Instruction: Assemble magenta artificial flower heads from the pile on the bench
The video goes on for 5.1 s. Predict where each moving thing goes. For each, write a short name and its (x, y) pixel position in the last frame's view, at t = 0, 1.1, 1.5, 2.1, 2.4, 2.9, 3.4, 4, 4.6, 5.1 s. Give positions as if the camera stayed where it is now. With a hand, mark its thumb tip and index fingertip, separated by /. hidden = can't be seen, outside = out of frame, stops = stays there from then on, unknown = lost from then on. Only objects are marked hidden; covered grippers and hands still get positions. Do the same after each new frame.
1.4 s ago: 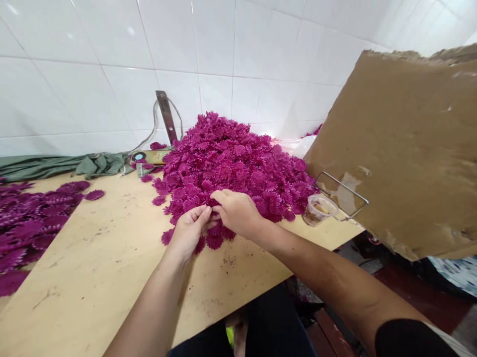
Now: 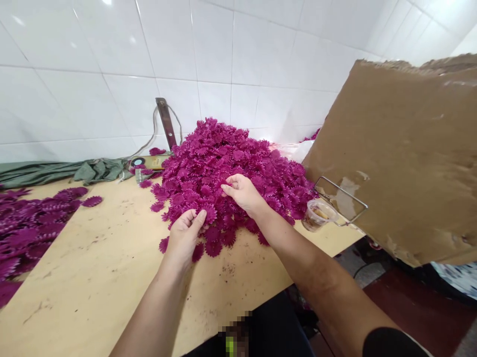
right hand: (221, 188)/(227, 183) (197, 225)/(197, 211) (217, 193)/(213, 198) (211, 201)/(209, 204) (224, 189)/(221, 175) (203, 220)/(200, 208) (214, 194)/(216, 197) (204, 221)/(207, 218) (212, 205)/(218, 213) (207, 208)/(220, 208)

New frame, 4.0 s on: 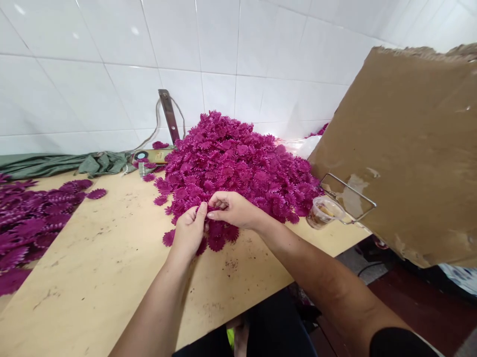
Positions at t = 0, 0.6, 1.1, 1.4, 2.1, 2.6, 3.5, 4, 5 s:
left hand: (210, 201)/(204, 221) (220, 208)/(211, 220) (214, 207)/(207, 211) (212, 206)/(202, 209) (215, 206)/(207, 206) (214, 206)/(206, 219) (211, 202)/(205, 219) (219, 205)/(213, 214) (203, 199)/(202, 218)
right hand: (207, 215)/(210, 212) (215, 199)/(221, 208) (210, 202)/(224, 202) (235, 171)/(239, 174) (221, 189)/(224, 185) (202, 215)/(199, 203) (202, 214)/(204, 213) (227, 180)/(217, 178) (197, 216)/(196, 210)

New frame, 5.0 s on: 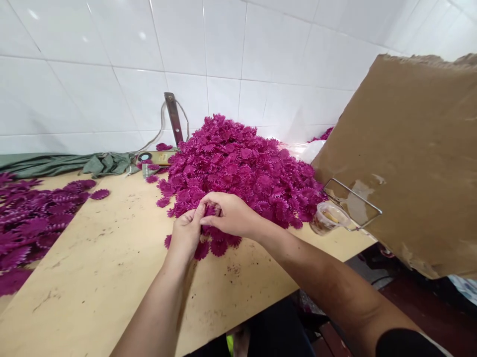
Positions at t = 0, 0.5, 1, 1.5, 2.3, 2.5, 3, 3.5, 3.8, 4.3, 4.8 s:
stack of magenta fabric petals: (209, 210) (205, 215) (209, 210) (208, 213) (206, 213) (205, 212) (207, 215) (196, 211) (204, 214) stops
left hand: (207, 204)/(206, 223) (211, 205)/(204, 221) (220, 211)/(212, 218) (210, 203)/(209, 218) (202, 199)/(201, 222) (207, 202)/(204, 216) (209, 205)/(198, 224) (204, 206)/(200, 199) (217, 209)/(214, 208) (215, 207)/(209, 206) (206, 204)/(201, 221)
right hand: (201, 220)/(200, 214) (225, 184)/(222, 169) (214, 190)/(209, 192) (205, 209)/(200, 208) (205, 207)/(209, 206) (231, 190)/(229, 186) (200, 224)/(207, 220) (225, 194)/(227, 198) (217, 203)/(224, 213) (212, 219)/(216, 207) (202, 217)/(206, 217)

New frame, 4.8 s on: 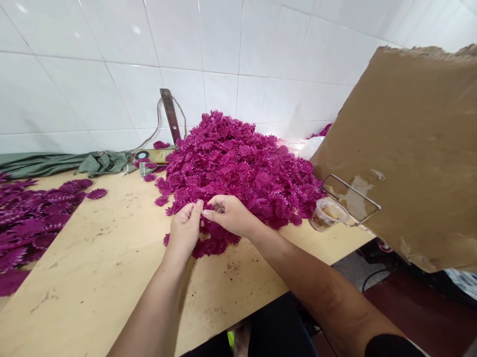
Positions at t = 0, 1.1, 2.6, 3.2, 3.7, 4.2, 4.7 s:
stack of magenta fabric petals: (204, 213) (206, 211) (197, 209) (199, 210) (197, 204) (199, 204) (206, 205)
left hand: (205, 201)/(200, 219) (215, 209)/(206, 217) (208, 208)/(198, 196) (210, 205)/(199, 203) (210, 205)/(197, 196) (207, 208)/(193, 190) (213, 208)/(210, 199)
right hand: (201, 214)/(205, 215) (202, 220)/(206, 202) (217, 200)/(221, 198) (199, 214)/(209, 202) (230, 182)/(227, 172) (205, 208)/(205, 206) (224, 206)/(210, 198)

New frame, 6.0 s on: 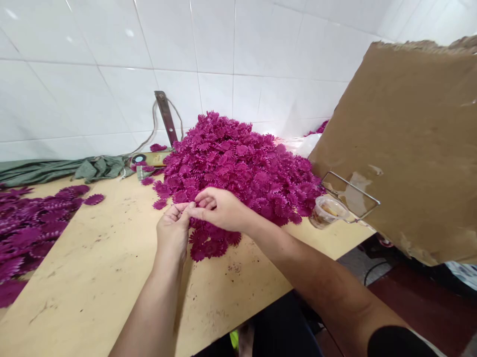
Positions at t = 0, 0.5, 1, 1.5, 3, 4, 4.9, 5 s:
stack of magenta fabric petals: (191, 213) (186, 214) (186, 219) (200, 208) (11, 268) hidden hidden hidden
stack of magenta fabric petals: hidden hidden hidden hidden hidden (188, 217) (237, 235) (238, 235)
left hand: (199, 203)/(190, 207) (180, 195)/(185, 201) (175, 194)/(194, 205) (207, 210)/(199, 199) (12, 276)/(19, 264) (188, 206)/(179, 214) (244, 233)/(239, 234) (242, 231)/(238, 232)
right hand: (193, 210)/(195, 202) (217, 183)/(221, 186) (210, 185)/(221, 172) (201, 213)/(198, 208) (243, 173)/(251, 183) (181, 227)/(189, 222) (327, 213)/(325, 214) (330, 202)/(328, 205)

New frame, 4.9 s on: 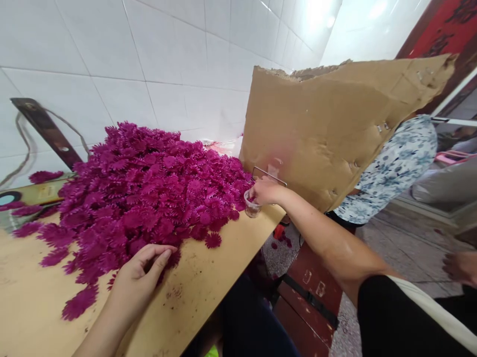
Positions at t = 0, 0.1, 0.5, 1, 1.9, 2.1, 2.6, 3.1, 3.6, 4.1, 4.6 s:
stack of magenta fabric petals: (170, 257) (172, 256) (163, 244) (153, 232) (76, 227) (90, 241) (141, 238) (90, 243) (143, 238) (147, 238) (151, 239)
left hand: (175, 252)/(174, 254) (173, 250)/(173, 253) (171, 239)/(165, 235) (158, 231)/(152, 224) (83, 224)/(70, 220) (113, 234)/(104, 224) (136, 225)/(131, 227) (107, 235)/(108, 224) (141, 225)/(136, 229) unknown
right hand: (256, 203)/(255, 205) (255, 193)/(254, 197) (173, 218)/(176, 225) (156, 218)/(161, 232) (157, 234)/(151, 234) (157, 223)/(161, 230) (138, 242)/(143, 249) (156, 223)/(161, 232) (139, 245)/(147, 248) (163, 228)/(164, 233) (148, 245)/(149, 244)

